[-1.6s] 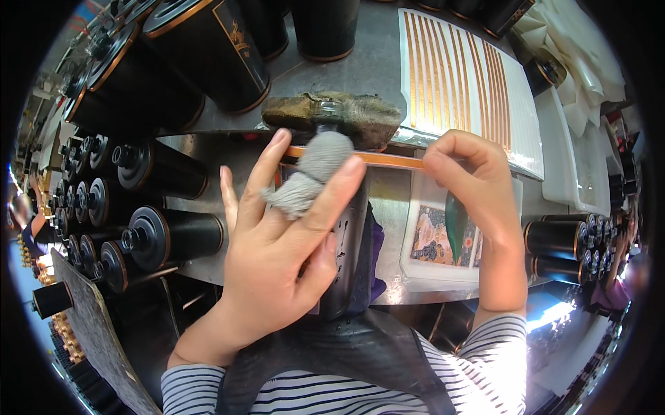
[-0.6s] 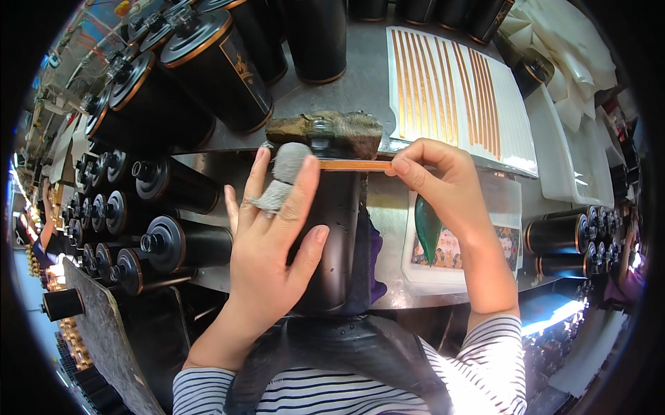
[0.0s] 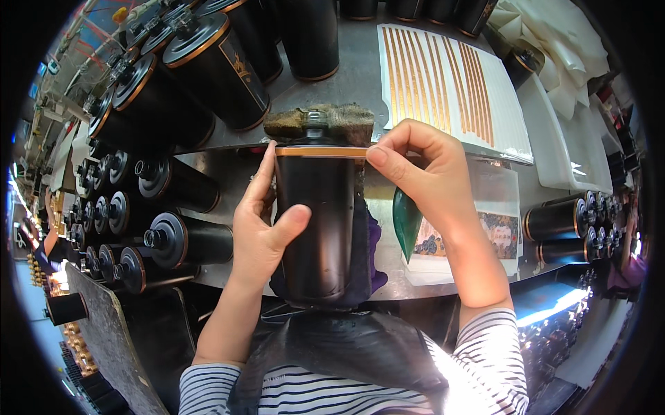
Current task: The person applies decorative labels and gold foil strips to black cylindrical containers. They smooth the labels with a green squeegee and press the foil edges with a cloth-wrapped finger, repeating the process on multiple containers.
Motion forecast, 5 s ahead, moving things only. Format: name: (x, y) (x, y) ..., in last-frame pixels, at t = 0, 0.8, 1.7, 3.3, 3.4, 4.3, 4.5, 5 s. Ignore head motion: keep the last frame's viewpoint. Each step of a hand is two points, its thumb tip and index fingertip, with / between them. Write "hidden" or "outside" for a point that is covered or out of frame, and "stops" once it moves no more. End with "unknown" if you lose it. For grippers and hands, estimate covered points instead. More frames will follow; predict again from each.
black bottle with gold dragon label: (316, 220) (316, 218) (314, 217) (335, 232) (337, 236) (323, 228) stops
gold foil strip: (322, 151) (315, 150) (320, 149) (334, 149) (339, 152) (334, 150) hidden hidden
gold foil strip: hidden hidden hidden hidden hidden (356, 328) (326, 307) (328, 293)
green squeegee: (405, 221) (392, 218) (370, 293) (496, 198) (496, 195) (400, 362) (374, 349) (371, 337)
left hand: (312, 206)/(274, 144) (325, 205)/(271, 151) (341, 246)/(268, 153) (346, 205)/(377, 162) (352, 207)/(384, 167) (334, 327)/(333, 322) (306, 305)/(295, 304) (306, 290)/(292, 293)
right hand: (369, 152)/(374, 159) (357, 146)/(363, 153) (355, 226)/(357, 186) (498, 160)/(495, 155) (499, 157)/(499, 153) (368, 328)/(368, 308) (348, 313)/(354, 306) (346, 293)/(359, 291)

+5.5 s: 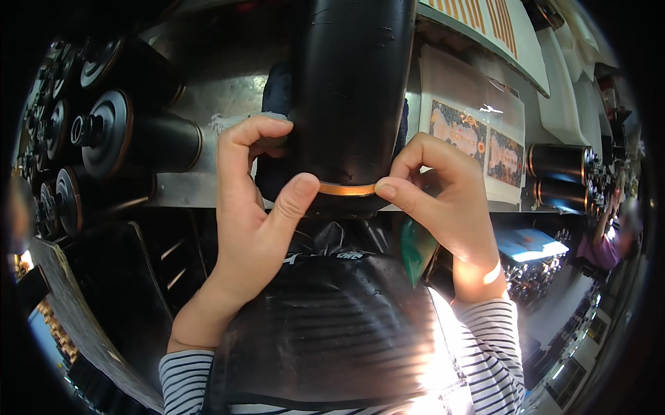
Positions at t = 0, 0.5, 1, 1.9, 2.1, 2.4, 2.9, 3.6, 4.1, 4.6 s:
black bottle with gold dragon label: (351, 91) (351, 98) (351, 98) (336, 95) (328, 93) (337, 98) (335, 98) (337, 102) (336, 77) (335, 96)
gold foil strip: (346, 190) (356, 193) (333, 186) (337, 192) (323, 190) (349, 194) (329, 191) (331, 194) (349, 191) (366, 189)
green squeegee: (417, 251) (418, 243) (422, 232) (427, 234) (417, 235) (422, 236) (418, 238) (418, 238) (434, 242) (427, 238)
left hand: (304, 170)/(280, 126) (307, 226)/(327, 195) (349, 209)/(388, 193) (356, 202)/(381, 187) (300, 172)/(273, 114) (315, 223)/(340, 202) (306, 184)/(270, 125) (325, 187)/(282, 116) (345, 192)/(363, 146) (328, 222)/(359, 207)
right hand: (376, 186)/(397, 186) (373, 187)/(400, 186) (402, 149)/(397, 167) (389, 173)/(391, 175) (378, 181)/(388, 177) (382, 178)/(386, 178) (377, 183)/(388, 180) (377, 190)/(393, 184) (391, 182)/(393, 182) (388, 174)/(387, 179)

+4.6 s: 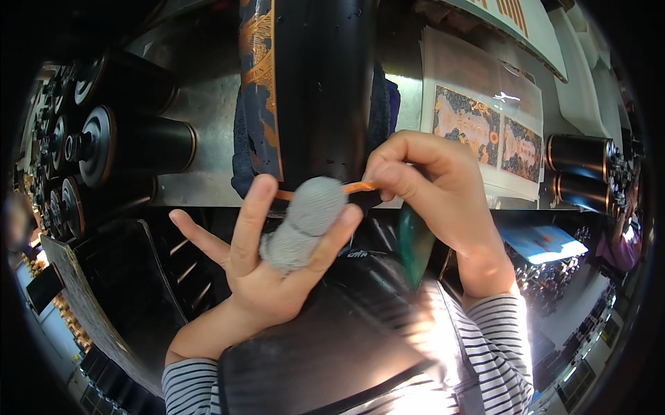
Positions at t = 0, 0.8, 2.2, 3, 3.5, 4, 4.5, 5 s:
black bottle with gold dragon label: (309, 88) (304, 86) (299, 81) (303, 83) (305, 58) (338, 45) (173, 97) (183, 64)
gold foil strip: hidden hidden hidden hidden outside outside (153, 75) (168, 53)
gold foil strip: (351, 188) (313, 197) (315, 199) (300, 196) (280, 189) (344, 170) (191, 150) (212, 120)
green squeegee: (415, 247) (425, 251) hidden (396, 260) (449, 192) outside outside outside
left hand: (312, 224)/(341, 209) (324, 211)/(358, 190) (330, 187)/(228, 68) (324, 226)/(350, 207) (330, 219)/(359, 200) (282, 130)/(253, 50) (92, 351)/(78, 353) (147, 412)/outside
right hand: (368, 172)/(371, 177) (381, 177)/(373, 176) (377, 221)/(355, 174) (390, 205)/(371, 157) (424, 90)/(403, 41) outside outside outside

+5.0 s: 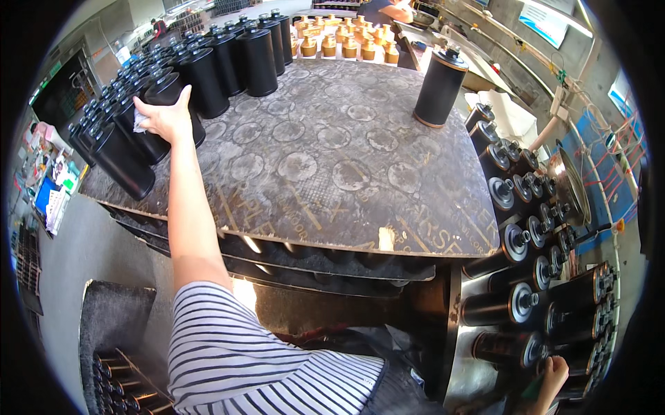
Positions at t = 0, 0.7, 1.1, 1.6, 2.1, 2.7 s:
green squeegee: (532, 390) outside outside outside outside hidden
plain black bottle: (179, 109) outside outside outside outside outside
left hand: (193, 86)/(139, 97) (533, 412)/(540, 389) (528, 407)/(516, 408) (520, 408)/(519, 394) (523, 401)/(519, 389) outside/(517, 405)
right hand: (552, 357)/(552, 360) outside outside outside outside unknown

